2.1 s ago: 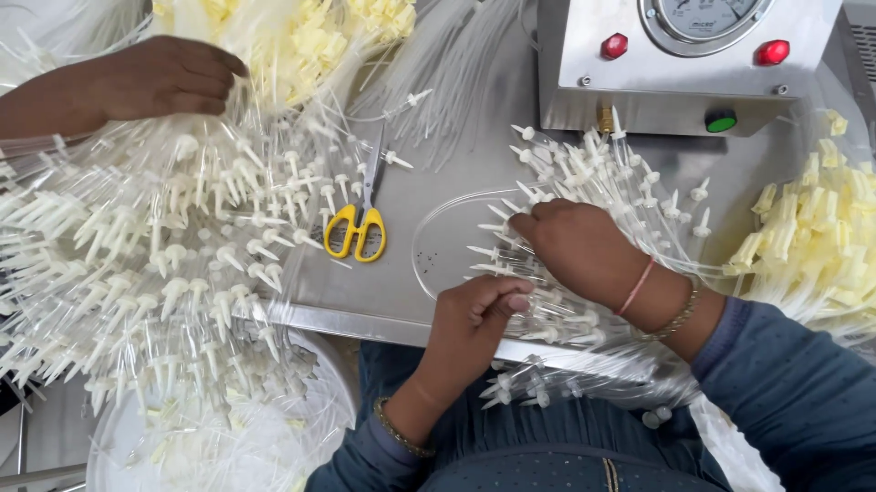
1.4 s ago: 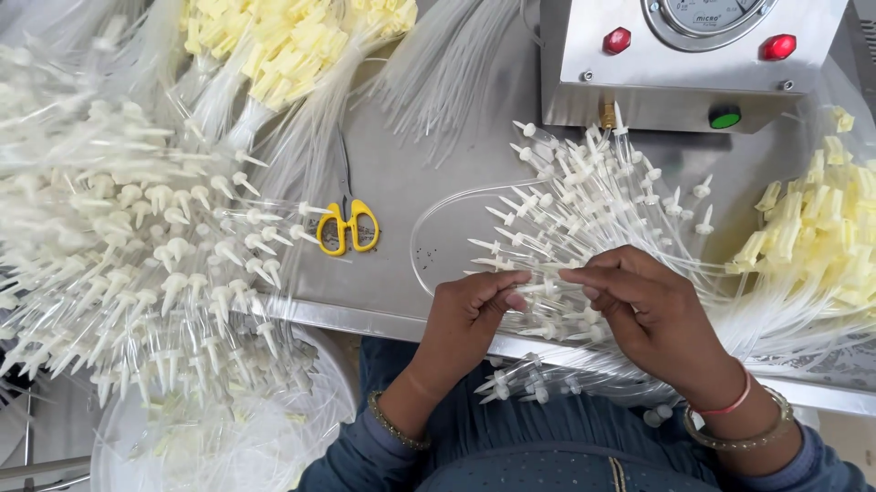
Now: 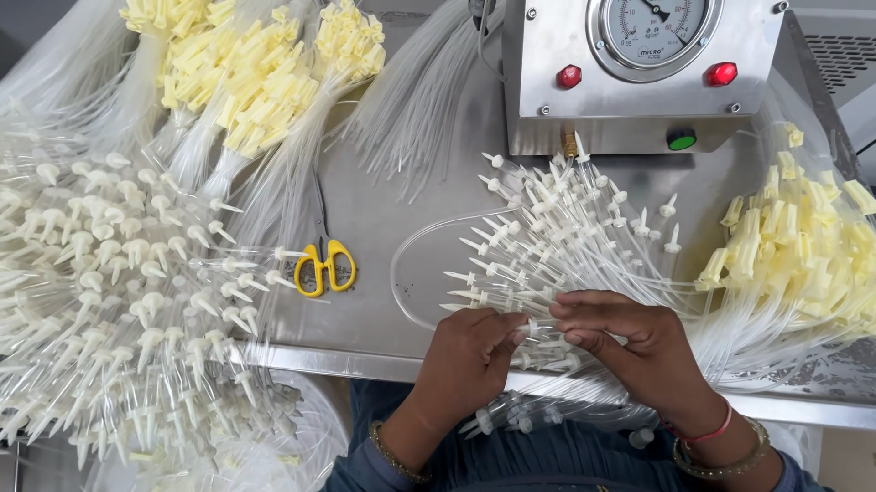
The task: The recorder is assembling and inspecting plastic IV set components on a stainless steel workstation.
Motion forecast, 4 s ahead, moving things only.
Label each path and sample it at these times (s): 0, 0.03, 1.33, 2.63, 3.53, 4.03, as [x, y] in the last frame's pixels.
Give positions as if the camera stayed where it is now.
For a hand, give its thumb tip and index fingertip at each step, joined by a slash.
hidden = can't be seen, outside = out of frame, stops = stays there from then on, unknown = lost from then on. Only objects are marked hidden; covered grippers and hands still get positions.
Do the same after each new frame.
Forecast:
IV set with white spike: hidden hidden [511, 275] [529, 302] [538, 321] [534, 307]
left hand: [519, 336]/[526, 318] [521, 337]/[526, 318] [504, 320]/[508, 300] [496, 312]/[504, 296] [527, 328]/[531, 314] [520, 317]/[524, 304]
right hand: [574, 340]/[560, 324] [573, 341]/[559, 325] [520, 288]/[515, 269] [597, 298]/[584, 289] [584, 325]/[568, 309] [624, 299]/[606, 288]

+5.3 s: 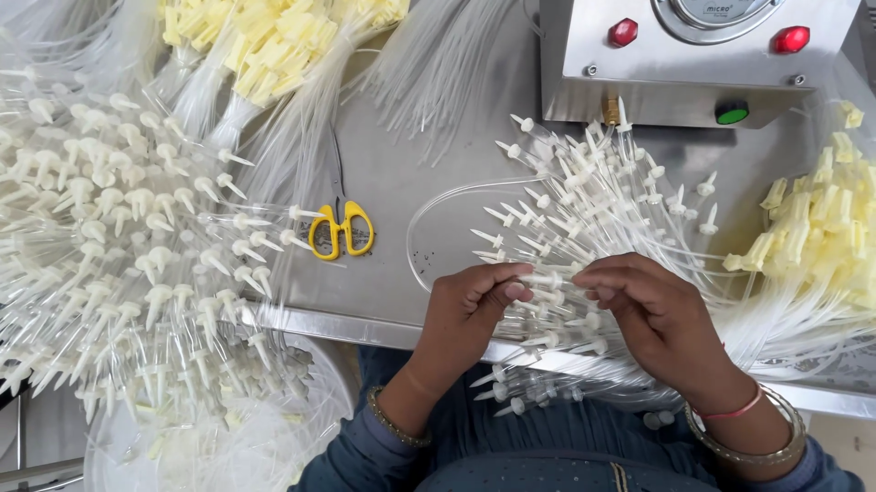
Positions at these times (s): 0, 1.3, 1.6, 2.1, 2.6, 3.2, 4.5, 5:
IV set with white spike: [554, 279] [546, 283] [563, 304] [565, 303] [564, 304] hidden hidden hidden
IV set with white spike: hidden hidden hidden hidden hidden hidden [559, 292] [528, 276]
left hand: [517, 289]/[528, 268] [516, 297]/[535, 278] [539, 311]/[557, 294] [544, 314]/[559, 294] [545, 312]/[558, 294] [511, 285]/[521, 265] [508, 303]/[539, 280] [505, 290]/[517, 273]
right hand: [612, 296]/[577, 280] [634, 273]/[617, 268] [609, 309]/[591, 293] [606, 315]/[591, 297] [619, 305]/[603, 291] [609, 369]/[577, 320] [614, 308]/[583, 277] [614, 294]/[600, 268]

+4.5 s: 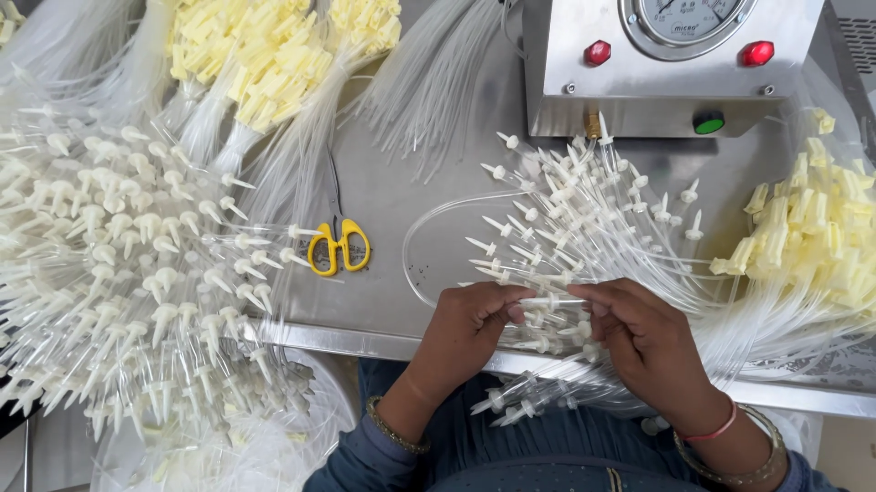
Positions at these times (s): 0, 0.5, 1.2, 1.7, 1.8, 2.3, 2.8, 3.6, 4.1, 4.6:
IV set with white spike: [552, 299] [521, 285] [553, 310] [552, 311] [551, 311] [541, 297] [540, 289] hidden hidden hidden
left hand: [503, 312]/[531, 288] [499, 299]/[510, 282] [541, 318]/[547, 301] [544, 317]/[549, 301] [544, 316]/[547, 300] [530, 305]/[533, 291] [511, 298]/[523, 278] [509, 289]/[516, 268] stops
right hand: [605, 314]/[574, 284] [605, 300]/[590, 275] [595, 319]/[582, 306] [593, 317]/[580, 304] [594, 315]/[581, 304] [630, 289]/[612, 287] [580, 310]/[560, 288] [600, 293]/[575, 271] [608, 293]/[575, 272] [606, 307]/[575, 276]

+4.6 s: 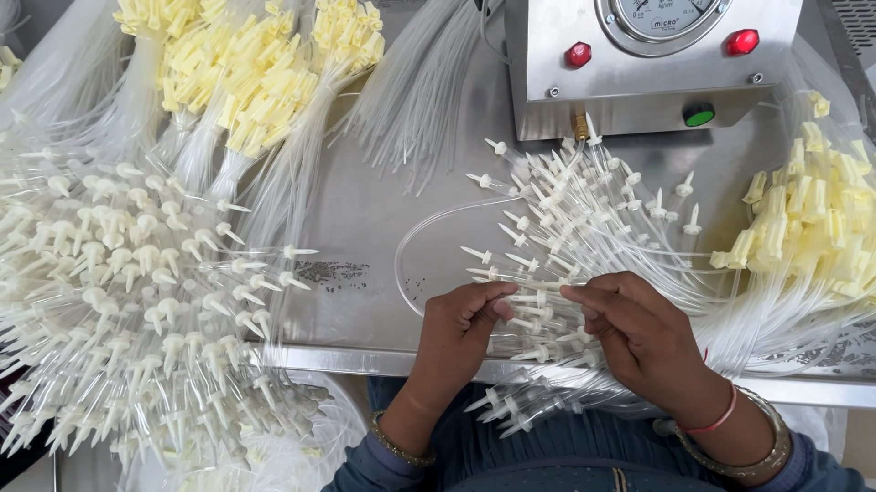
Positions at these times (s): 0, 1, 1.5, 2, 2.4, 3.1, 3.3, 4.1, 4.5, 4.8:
clear leak tester hose: [412, 231] [417, 233] [426, 232] [426, 231] [428, 233] [417, 236] [421, 251] [407, 247] [411, 241] [415, 242]
IV set with white spike: [541, 297] [543, 316] [548, 316] [548, 315] [550, 317] hidden hidden hidden hidden hidden
left hand: [504, 303]/[515, 284] [526, 328]/[538, 311] [532, 324]/[537, 305] [533, 322]/[539, 303] [533, 323]/[541, 304] [509, 303]/[512, 287] [525, 381]/[542, 377] [505, 310]/[512, 289] [504, 322]/[517, 303] [516, 321]/[526, 305]
right hand: [601, 318]/[565, 289] [603, 306]/[584, 294] [598, 328]/[583, 316] [598, 324]/[583, 315] [600, 325]/[584, 316] [649, 305]/[628, 294] [597, 315]/[573, 294] [605, 292]/[585, 273] [588, 317]/[555, 294] [611, 287]/[597, 277]

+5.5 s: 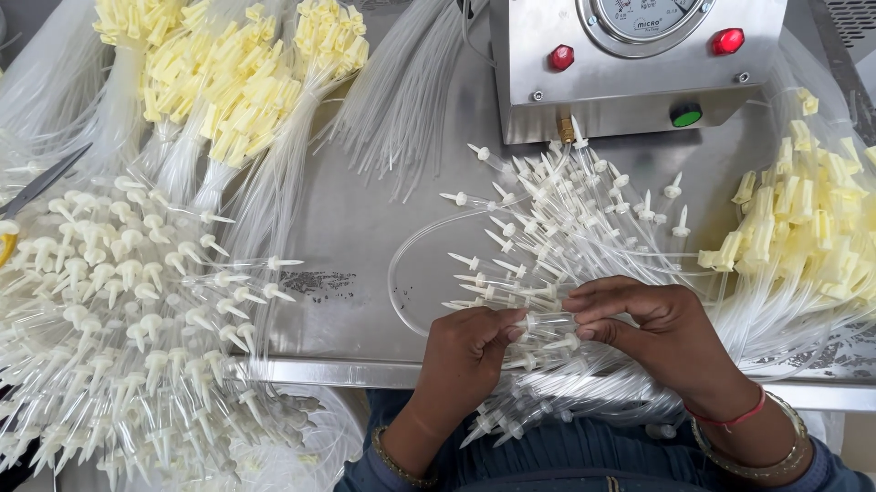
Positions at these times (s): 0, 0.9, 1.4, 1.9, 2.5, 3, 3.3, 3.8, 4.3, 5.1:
IV set with white spike: hidden hidden [515, 240] [543, 303] [528, 310] [535, 321] [531, 322] [534, 319] [525, 308] hidden
left hand: [520, 326]/[525, 310] [509, 324]/[516, 311] [536, 369]/[548, 355] [505, 320]/[513, 301] [505, 323]/[515, 303] [514, 331]/[525, 313] [518, 329]/[522, 313] [522, 326]/[524, 312] [513, 316]/[514, 302] [495, 306]/[499, 288]
right hand: [589, 335]/[577, 316] [584, 320]/[569, 304] [547, 260]/[523, 245] [603, 307]/[575, 287] [585, 317]/[550, 296] [591, 309]/[575, 295] [590, 338]/[578, 321] [587, 335]/[576, 318] [609, 299]/[595, 288] [561, 283]/[544, 257]

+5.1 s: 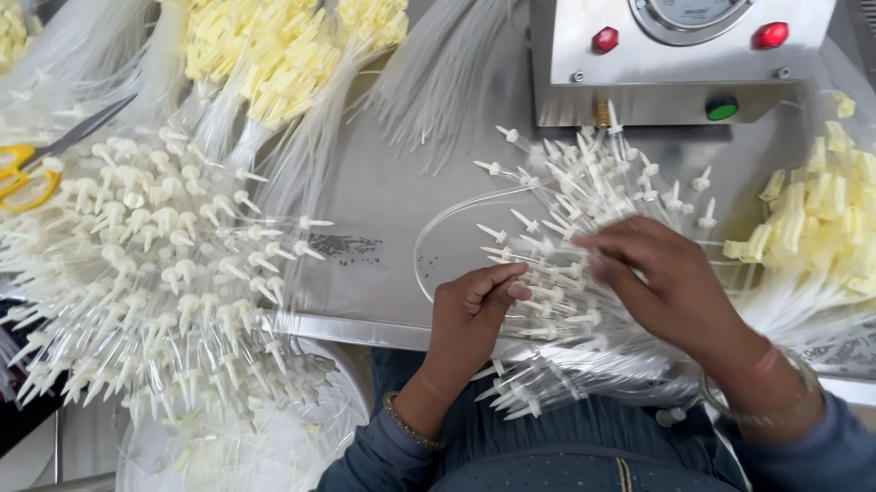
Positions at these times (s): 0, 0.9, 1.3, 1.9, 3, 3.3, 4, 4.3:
IV set with white spike: [569, 247] [544, 269] [539, 278] [561, 305] [557, 293] hidden hidden hidden
IV set with white spike: hidden hidden hidden hidden hidden [536, 225] [556, 273] [558, 272]
left hand: [522, 285]/[526, 268] [520, 282]/[524, 264] [523, 293]/[536, 274] [544, 313]/[555, 296] [537, 299]/[544, 284] [543, 320]/[555, 308] [526, 283]/[531, 265] [527, 285]/[533, 267]
right hand: [591, 266]/[576, 239] [619, 285]/[607, 265] [618, 307]/[605, 283] [607, 319]/[594, 301] [627, 295]/[610, 277] [562, 272]/[543, 229] [608, 275]/[589, 258] [608, 273]/[592, 259]

